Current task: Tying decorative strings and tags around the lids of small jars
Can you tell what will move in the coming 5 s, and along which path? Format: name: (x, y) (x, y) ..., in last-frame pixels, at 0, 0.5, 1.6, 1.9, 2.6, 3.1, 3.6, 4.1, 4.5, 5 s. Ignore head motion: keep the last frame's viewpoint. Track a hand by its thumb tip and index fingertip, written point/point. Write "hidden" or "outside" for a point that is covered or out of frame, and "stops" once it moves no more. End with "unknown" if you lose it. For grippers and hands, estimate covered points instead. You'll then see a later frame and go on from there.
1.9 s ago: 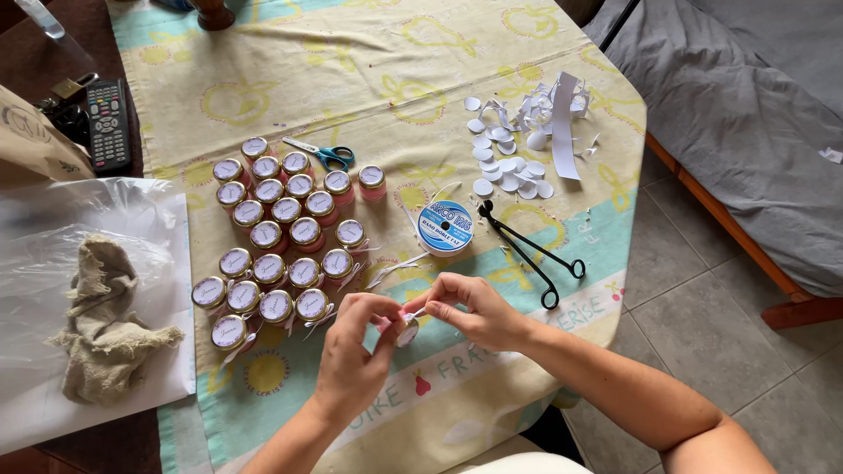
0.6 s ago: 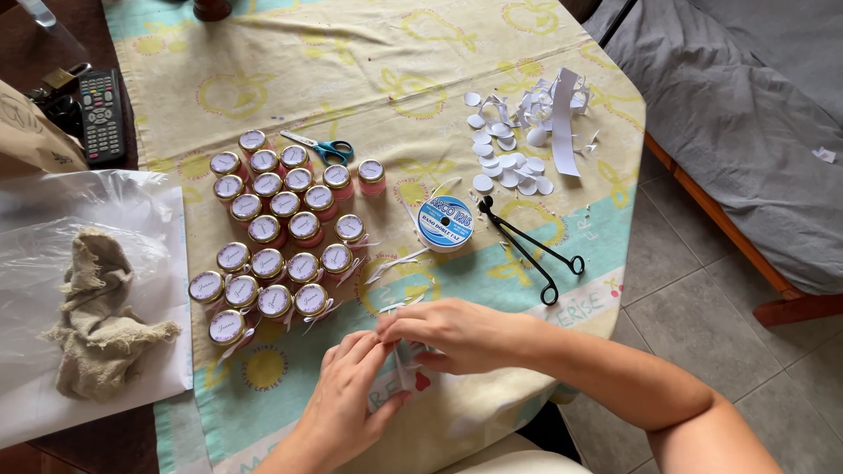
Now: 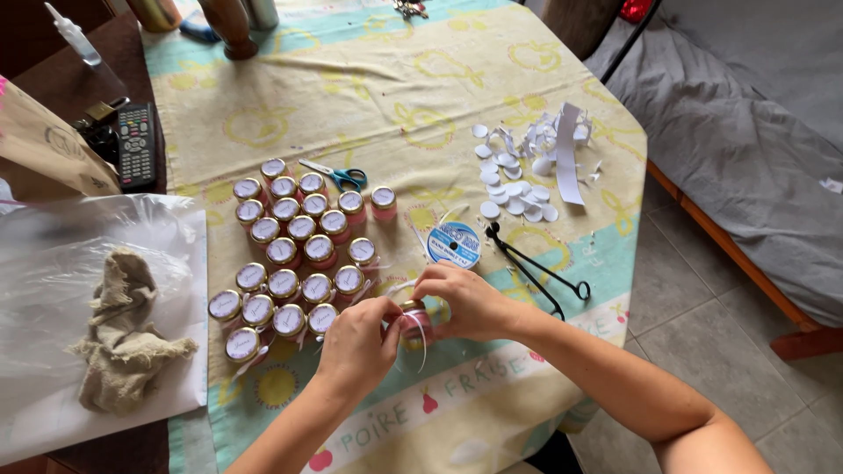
left hand: (401, 322)/(398, 319) (395, 314)/(401, 313) (417, 325)/(408, 314) (411, 316)/(415, 317) (411, 303)/(410, 306) (412, 307)/(410, 305) (399, 312)/(399, 322) (398, 299)/(399, 310) (421, 319)/(418, 317) (421, 324)/(413, 321)
right hand: (418, 340)/(416, 306) (406, 340)/(433, 311) (422, 322)/(426, 330) (424, 319)/(417, 322) (417, 310)/(409, 301) (412, 308)/(414, 309) (416, 309)/(419, 308) stops

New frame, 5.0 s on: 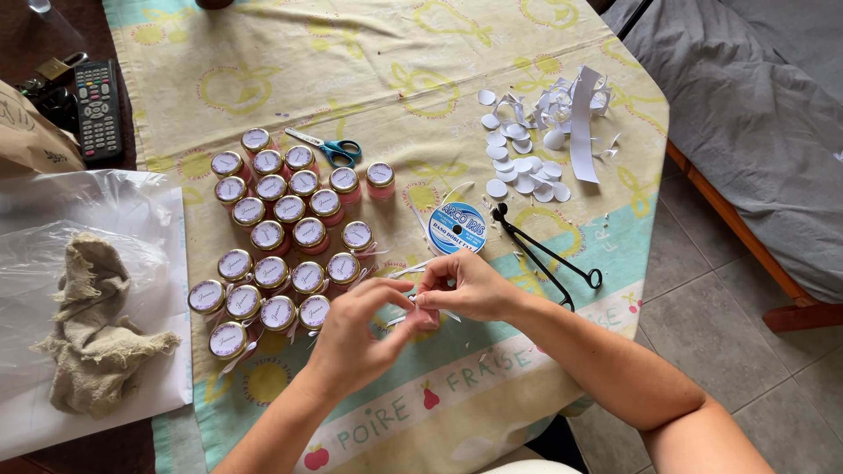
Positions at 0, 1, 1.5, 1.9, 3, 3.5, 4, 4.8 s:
small pink jar with gold lid and white label: (423, 316) (421, 312) (421, 316) (424, 315) (416, 296) (412, 292) (404, 292) (405, 291)
left hand: (425, 319)/(415, 316) (411, 296)/(414, 299) (411, 300)/(417, 304) (405, 306)/(404, 312) (406, 302)/(402, 293) (402, 307)/(401, 293) (414, 307)/(400, 290) (404, 305)/(394, 305)
right hand: (415, 302)/(422, 306) (426, 297)/(421, 296) (425, 306)/(430, 303) (441, 308)/(445, 307) (419, 314)/(406, 285) (424, 311)/(406, 278) (413, 301)/(420, 296) (415, 297)/(424, 299)

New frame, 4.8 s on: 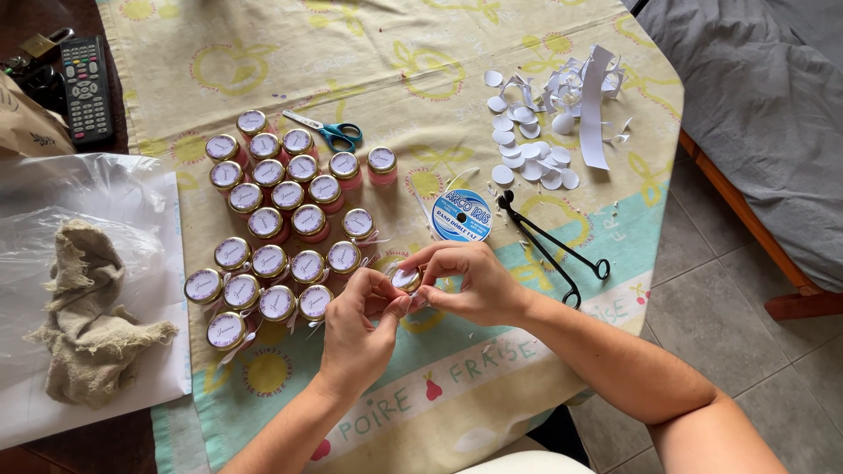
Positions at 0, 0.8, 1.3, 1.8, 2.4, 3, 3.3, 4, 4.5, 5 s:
left hand: (406, 299)/(396, 299) (413, 305)/(392, 284) (406, 300)/(392, 282) (406, 303)/(394, 289) (416, 300)/(413, 302) (414, 303)/(411, 301) (414, 306)/(411, 306) (418, 313)/(417, 273) (416, 302)/(406, 264) (416, 303)/(403, 265)
right hand: (417, 291)/(427, 293) (417, 300)/(422, 277) (421, 312)/(408, 258) (423, 298)/(413, 260) (421, 296)/(413, 256) (420, 294)/(417, 258) (419, 294)/(418, 260) (421, 306)/(422, 280) (423, 302)/(426, 297) (419, 299)/(425, 301)

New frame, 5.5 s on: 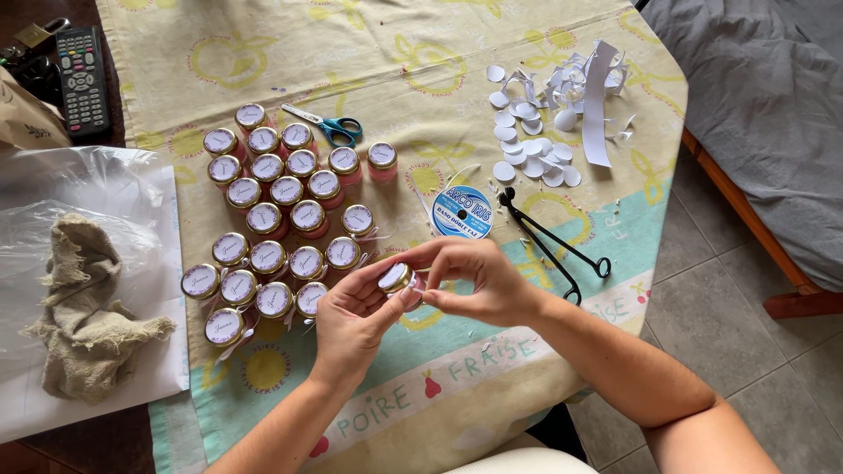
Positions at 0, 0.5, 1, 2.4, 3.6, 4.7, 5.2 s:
small pink jar with gold lid and white label: (399, 283) (408, 275) (407, 270) (403, 285) (408, 291) (426, 287) (432, 298)
left hand: (417, 294)/(399, 257) (420, 291)/(394, 266) (410, 286)/(388, 275) (419, 297)/(403, 257) (421, 301)/(400, 261) (407, 313)/(411, 309) (411, 300)/(414, 297)
right hand: (421, 297)/(423, 294) (424, 287)/(415, 262) (415, 299)/(407, 256) (418, 285)/(415, 271) (427, 294)/(418, 273) (415, 264)/(417, 267) (420, 249)/(421, 253)

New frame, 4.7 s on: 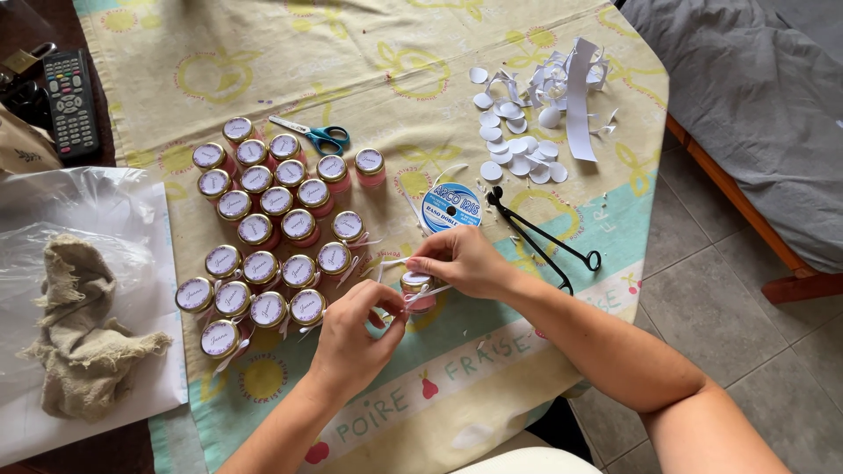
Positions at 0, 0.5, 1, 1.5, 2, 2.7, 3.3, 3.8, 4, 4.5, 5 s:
small pink jar with gold lid and white label: (418, 290) (424, 300) (423, 300) (424, 302) (424, 308) (409, 286) (404, 275) (397, 268) stops
thin white ribbon piece: (418, 295) (423, 292) (423, 290) (417, 293) (417, 296) (407, 284) (413, 276) (406, 272) stops
left hand: (400, 316)/(403, 312) (403, 303)/(406, 299) (413, 297)/(417, 285) (410, 300)/(416, 292) (398, 306)/(416, 296) (394, 306)/(400, 264) (394, 296)/(390, 291) (393, 297)/(390, 282) (386, 287)/(390, 286) (390, 290)/(391, 285) (394, 292)/(394, 290)
right hand: (406, 267)/(409, 270) (410, 252)/(411, 256) (426, 274)/(423, 280) (412, 281)/(415, 286) (410, 285)/(414, 285) (407, 311)/(408, 270) (393, 317)/(419, 266) (410, 283)/(405, 252) (406, 285)/(390, 262) (406, 282)/(390, 267) (403, 277)/(398, 262)

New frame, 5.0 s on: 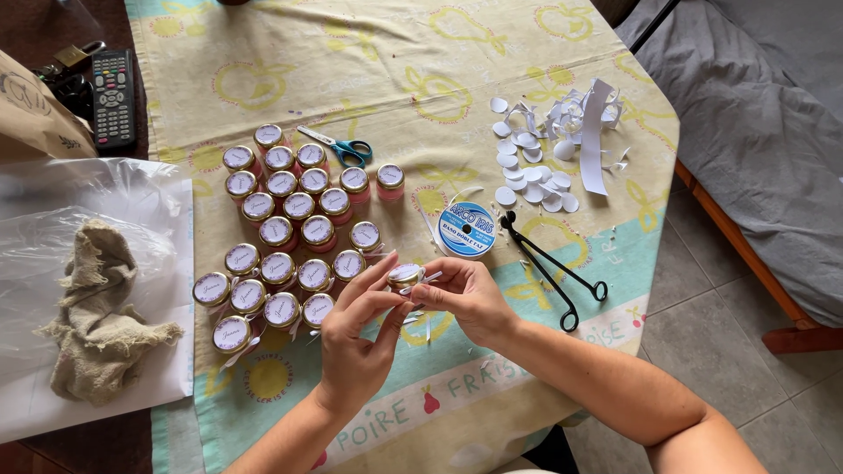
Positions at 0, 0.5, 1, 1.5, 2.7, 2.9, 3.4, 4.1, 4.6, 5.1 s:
left hand: (408, 306)/(408, 305) (408, 306)/(409, 310) (414, 307)/(402, 265) (408, 303)/(390, 266) (407, 298)/(385, 264) (408, 301)/(383, 263) (423, 305)/(406, 273) (416, 300)/(395, 300) (410, 290)/(398, 303) (404, 292)/(402, 304)
right hand: (416, 293)/(411, 279) (419, 291)/(414, 274) (419, 298)/(412, 281) (415, 300)/(406, 277) (411, 300)/(425, 305) (412, 303)/(427, 307) (425, 313)/(418, 277) (422, 287)/(424, 291) (415, 288)/(422, 295) (416, 288)/(423, 299)

